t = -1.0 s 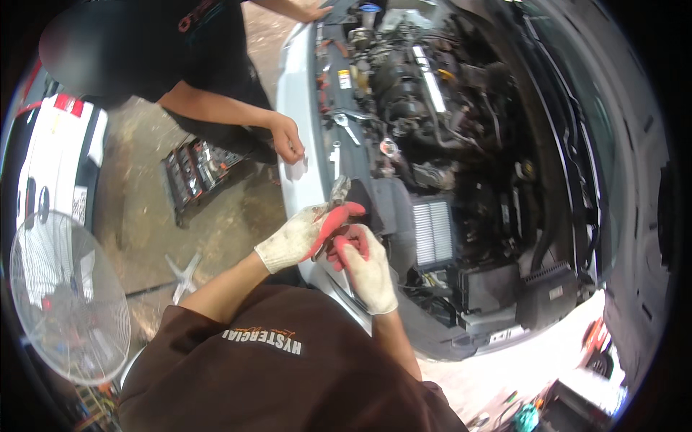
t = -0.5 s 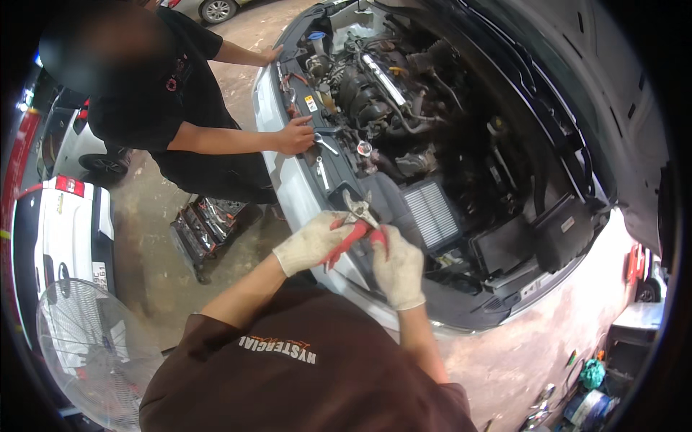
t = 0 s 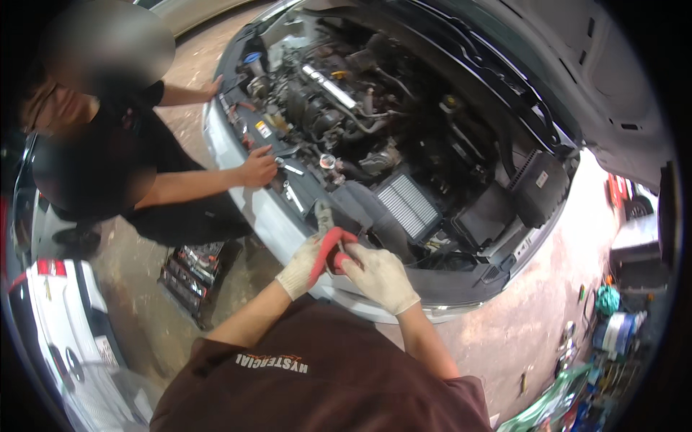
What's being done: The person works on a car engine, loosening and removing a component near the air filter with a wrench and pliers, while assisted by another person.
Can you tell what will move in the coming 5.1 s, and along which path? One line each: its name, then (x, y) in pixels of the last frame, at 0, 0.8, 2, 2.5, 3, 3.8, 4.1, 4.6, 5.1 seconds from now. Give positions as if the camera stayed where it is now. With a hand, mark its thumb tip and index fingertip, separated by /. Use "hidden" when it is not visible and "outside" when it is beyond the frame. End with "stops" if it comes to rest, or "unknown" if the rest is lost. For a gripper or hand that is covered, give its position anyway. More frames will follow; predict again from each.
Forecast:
red-handled pliers: (327, 230) (355, 170) hidden hidden hidden hidden hidden hidden hidden
left hand: (339, 229)/(352, 241) (361, 174)/(358, 192) (357, 156)/(349, 166) (351, 157)/(343, 162) (359, 155)/(349, 165) (370, 149)/(367, 157) (369, 156)/(366, 162) (370, 153)/(365, 161) (363, 155)/(357, 159)
right hand: (345, 258)/(353, 254) (377, 153)/(400, 153) (377, 159)/(397, 148) (370, 157)/(390, 146) (377, 160)/(396, 148) (381, 157)/(399, 149) (381, 154)/(398, 147) (381, 157)/(398, 148) (376, 159)/(397, 147)

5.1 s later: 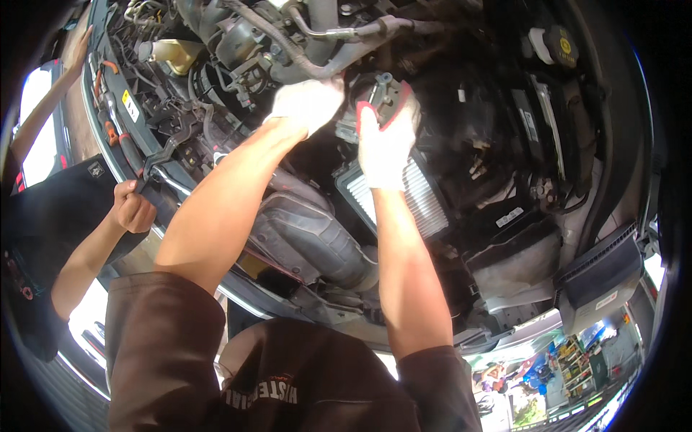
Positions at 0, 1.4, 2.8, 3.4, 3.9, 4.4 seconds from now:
red-handled pliers: hidden hidden (291, 275) (204, 192) hidden hidden
left hand: (334, 89)/(326, 90) (330, 91)/(318, 102) (286, 289)/(293, 278) (216, 207)/(218, 197) (217, 160)/(207, 148) (204, 280)/(203, 269)
right hand: (358, 108)/(408, 84) (357, 106)/(406, 84) (369, 97)/(417, 81) (441, 353)/(440, 338) (428, 386)/(433, 368) (456, 378)/(466, 342)

